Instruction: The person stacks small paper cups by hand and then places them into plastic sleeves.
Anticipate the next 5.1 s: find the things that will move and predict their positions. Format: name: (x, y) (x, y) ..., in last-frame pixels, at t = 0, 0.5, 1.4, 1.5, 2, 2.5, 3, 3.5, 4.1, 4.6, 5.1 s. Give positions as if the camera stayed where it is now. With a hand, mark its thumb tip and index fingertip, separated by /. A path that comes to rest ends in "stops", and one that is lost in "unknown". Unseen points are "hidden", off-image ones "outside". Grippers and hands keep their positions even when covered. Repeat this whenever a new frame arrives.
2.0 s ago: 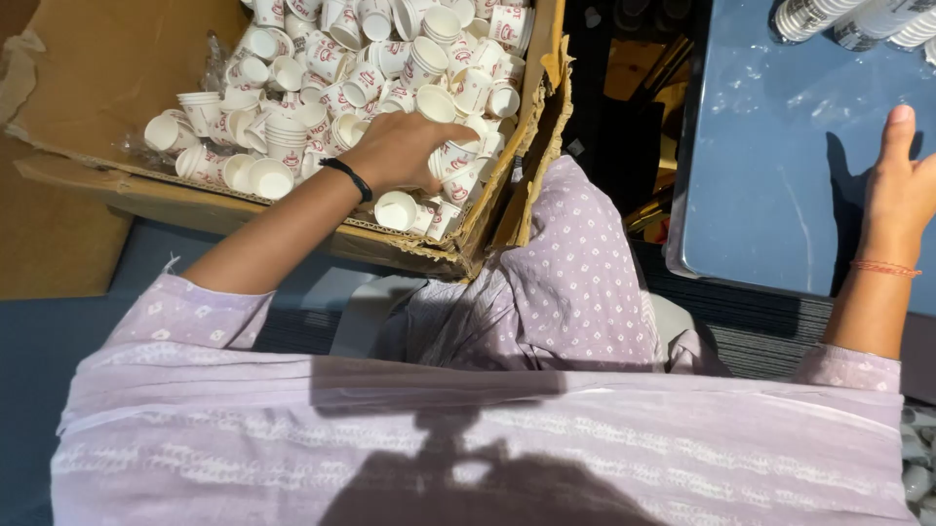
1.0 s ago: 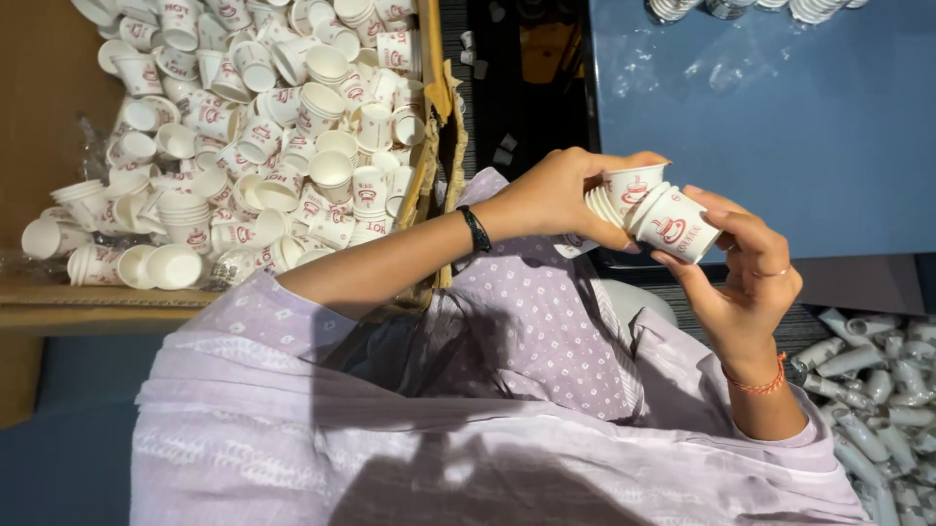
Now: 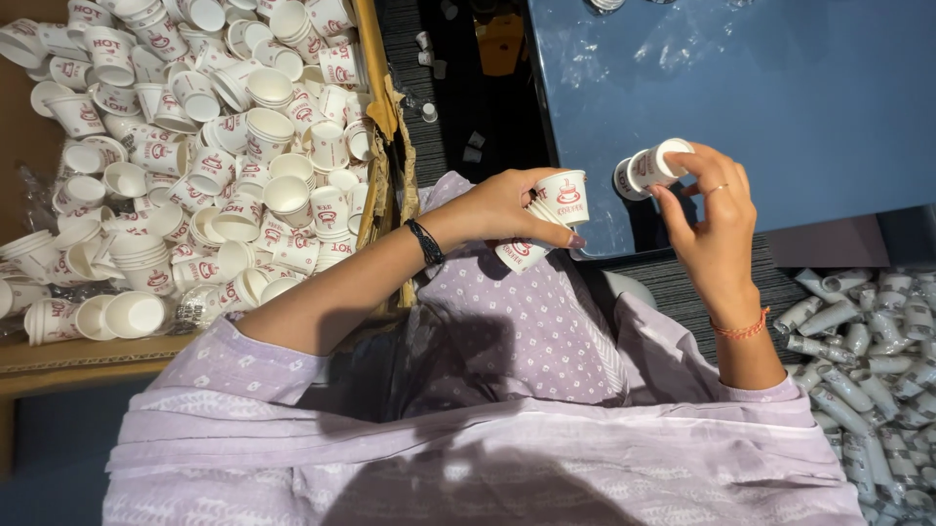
bunch of white paper cups with red print: (547, 213) (544, 263) (556, 234) (561, 237) (547, 211) (550, 216) (553, 230) (545, 218) (558, 225) (563, 230) (563, 246)
left hand: (573, 246)/(576, 183) (577, 281)/(597, 251) (583, 252)/(577, 231) (581, 258)/(587, 239) (582, 214)/(557, 209) (585, 224)/(568, 216) (581, 232)/(571, 229) (586, 227)/(568, 214) (577, 253)/(571, 233) (577, 259)/(575, 224) (575, 271)/(558, 244)
right hand: (659, 185)/(676, 156) (596, 259)/(601, 231) (595, 266)/(624, 198) (583, 290)/(593, 219) (691, 181)/(729, 148) (653, 181)/(707, 149) (595, 252)/(641, 187) (669, 200)/(729, 154) (645, 185)/(692, 150) (707, 253)/(798, 211) (557, 284)/(576, 229)

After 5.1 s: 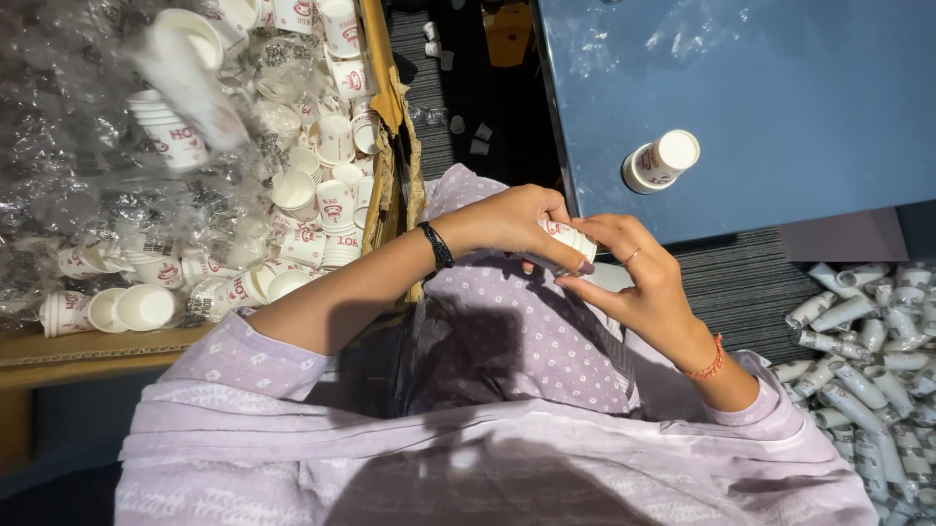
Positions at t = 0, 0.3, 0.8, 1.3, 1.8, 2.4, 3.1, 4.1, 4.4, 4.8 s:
bunch of white paper cups with red print: (567, 243) (570, 243) (561, 226) (569, 224) (570, 229) (564, 195) (567, 206) (626, 224) (625, 210) (655, 191)
upside-down stack of paper cups: (660, 161) (660, 161) (660, 161) (660, 161) (660, 161) (660, 161) (658, 132) (676, 161) (679, 172) (649, 170)
left hand: (580, 268)/(562, 241) (580, 264)/(557, 239) (579, 262)/(572, 230) (586, 261)/(578, 231) (583, 265)/(579, 234) (582, 237)/(574, 189) (580, 247)/(575, 203) (627, 269)/(633, 218) (633, 254)/(639, 198) (661, 211)/(671, 159)
right hand: (561, 282)/(581, 225) (572, 277)/(580, 222) (672, 167)/(729, 140) (676, 184)/(708, 148) (570, 273)/(589, 225) (681, 169)/(749, 147) (637, 168)/(652, 126) (669, 174)/(671, 139) (662, 202)/(683, 149) (648, 223)/(701, 169)

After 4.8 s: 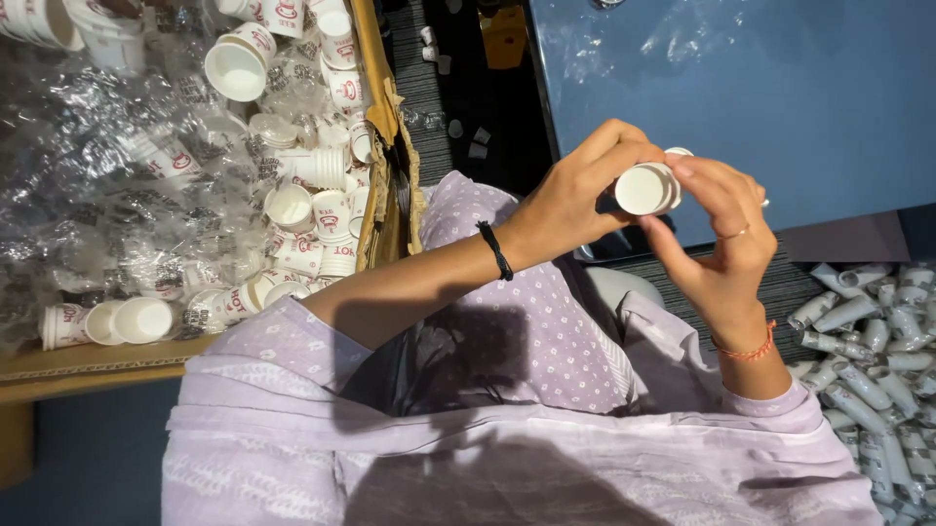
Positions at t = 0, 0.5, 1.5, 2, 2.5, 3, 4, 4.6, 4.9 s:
bunch of white paper cups with red print: (646, 188) (696, 151) hidden hidden hidden hidden hidden hidden hidden
short nested stack of paper cups: hidden hidden hidden hidden (380, 106) (619, 213) (598, 195) (590, 178) (595, 180)
left hand: (653, 209)/(661, 157) (620, 209)/(668, 141) (340, 185)/(343, 140) (280, 181)/(289, 127) (365, 80)/(374, 67) (591, 202)/(599, 193) (574, 179)/(586, 168) (563, 166)/(573, 153) (568, 166)/(578, 154)
right hand: (640, 220)/(689, 166) (680, 181)/(709, 151) (689, 179)/(696, 169) (695, 179)/(704, 167) (696, 198)/(710, 192) (634, 233)/(701, 195) (618, 241)/(668, 185) (686, 177)/(700, 165) (668, 180)/(683, 158)

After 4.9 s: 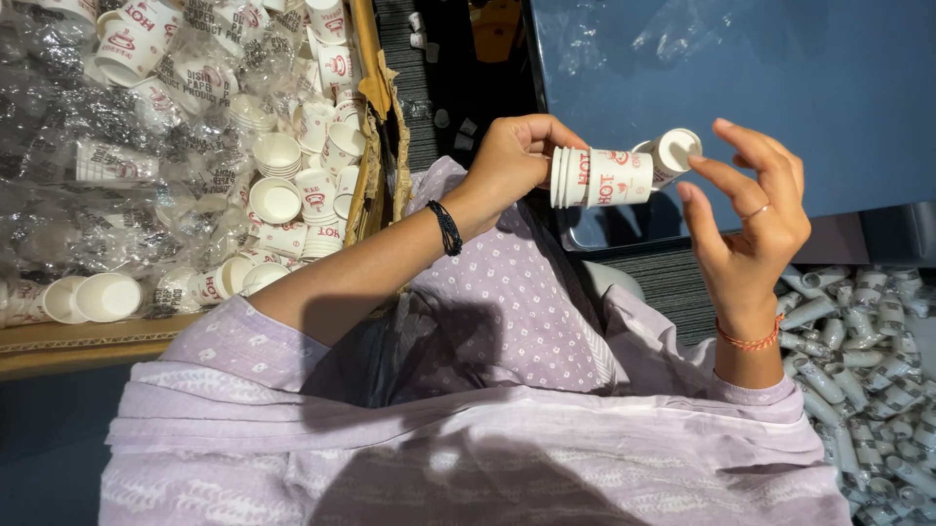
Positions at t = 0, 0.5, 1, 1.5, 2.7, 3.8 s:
short nested stack of paper cups: (600, 177) (597, 182) (603, 191) (599, 174) (588, 194) (596, 197)
left hand: (573, 161)/(583, 150) (574, 162)/(585, 154) (581, 171)/(587, 162) (582, 157)/(587, 152) (583, 181)/(600, 169) (586, 184)/(603, 167)
right hand: (677, 180)/(695, 158) (704, 173)/(755, 136) (688, 177)/(700, 163) (695, 183)/(756, 169) (651, 221)/(670, 212) (660, 206)/(684, 179)

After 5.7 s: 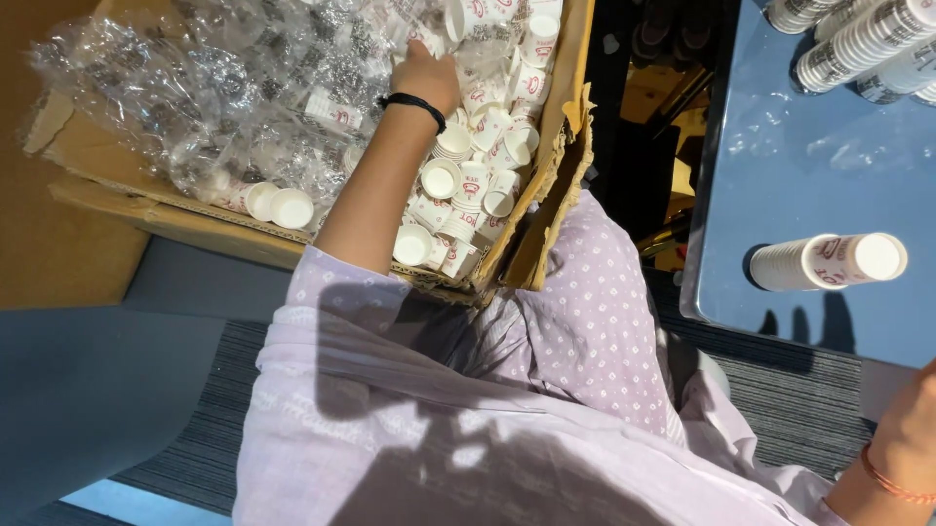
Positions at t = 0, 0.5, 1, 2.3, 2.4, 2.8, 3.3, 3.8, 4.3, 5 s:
few nested paper cups: hidden hidden (475, 31) (780, 320) (778, 337) (777, 335) (760, 300) (741, 319) (740, 314) (744, 327)
left hand: (442, 84)/(442, 66) (455, 110)/outside (454, 95)/(438, 33) (743, 314)/(796, 276) (741, 329)/(788, 295) (738, 326)/(783, 290) (741, 291)/(769, 266) (729, 300)/(755, 283) (736, 295)/(753, 281) (719, 318)/(757, 294)

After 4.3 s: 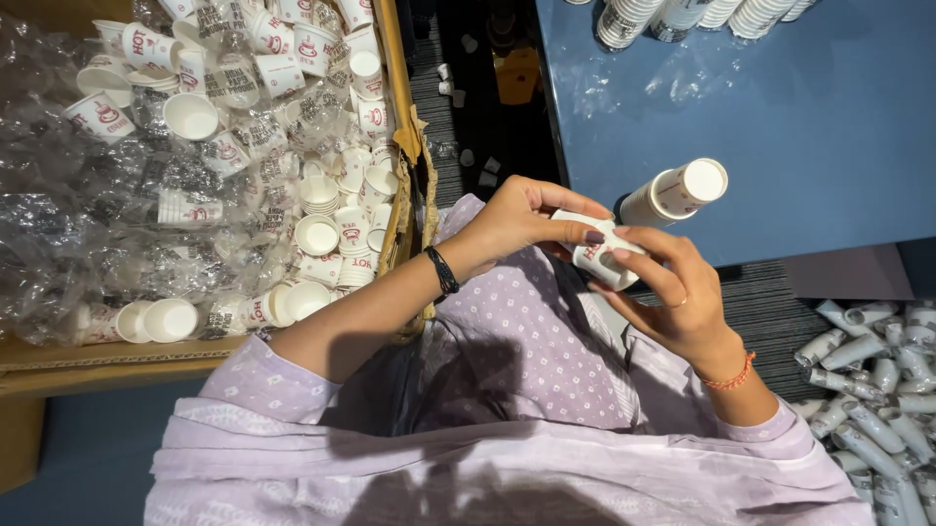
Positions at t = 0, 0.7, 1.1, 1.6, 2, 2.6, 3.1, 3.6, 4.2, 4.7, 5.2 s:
few nested paper cups: (600, 248) (612, 258) (623, 259) (734, 179) hidden hidden hidden hidden hidden hidden hidden
left hand: (592, 232)/(605, 214) (588, 258)/(613, 225) (588, 269)/(621, 222) (585, 284)/(626, 238) (592, 286)/(631, 241) (301, 46)/(300, 48) (297, 106)/(258, 57) (290, 83)/(272, 62) (330, 43)/(314, 5) (321, 52)/(296, 23) unknown
right hand: (601, 288)/(636, 248) (727, 200)/(741, 179) (609, 297)/(655, 236) (696, 205)/(767, 183) (701, 201)/(743, 165) (816, 225)/(779, 215) (808, 220)/(784, 208) (821, 222)/(802, 194) (867, 229)/(840, 208) unknown

